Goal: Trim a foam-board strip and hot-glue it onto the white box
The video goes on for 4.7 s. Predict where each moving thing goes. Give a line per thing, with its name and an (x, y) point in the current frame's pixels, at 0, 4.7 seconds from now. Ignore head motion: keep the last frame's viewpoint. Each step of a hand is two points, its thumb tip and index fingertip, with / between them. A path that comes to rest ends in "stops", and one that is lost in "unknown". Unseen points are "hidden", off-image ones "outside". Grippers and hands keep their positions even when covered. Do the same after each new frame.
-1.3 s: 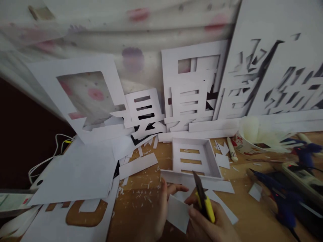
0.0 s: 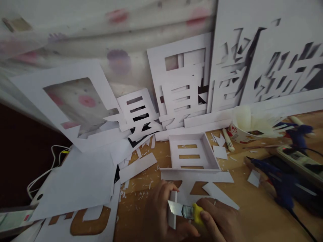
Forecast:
small white foam-board strip: (173, 210) (185, 215)
yellow utility knife: (194, 213) (217, 202)
left hand: (198, 240)/(178, 192) outside/(186, 197)
right hand: (200, 211)/(200, 222) (196, 203)/(191, 199)

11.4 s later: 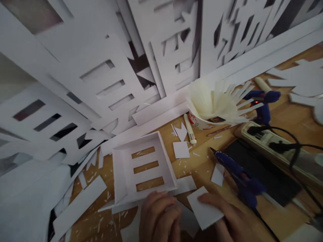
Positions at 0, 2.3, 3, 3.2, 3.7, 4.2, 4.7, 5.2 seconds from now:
small white foam-board strip: hidden (184, 180) (185, 187) (185, 186) (184, 187) (185, 187) (185, 185) (183, 183)

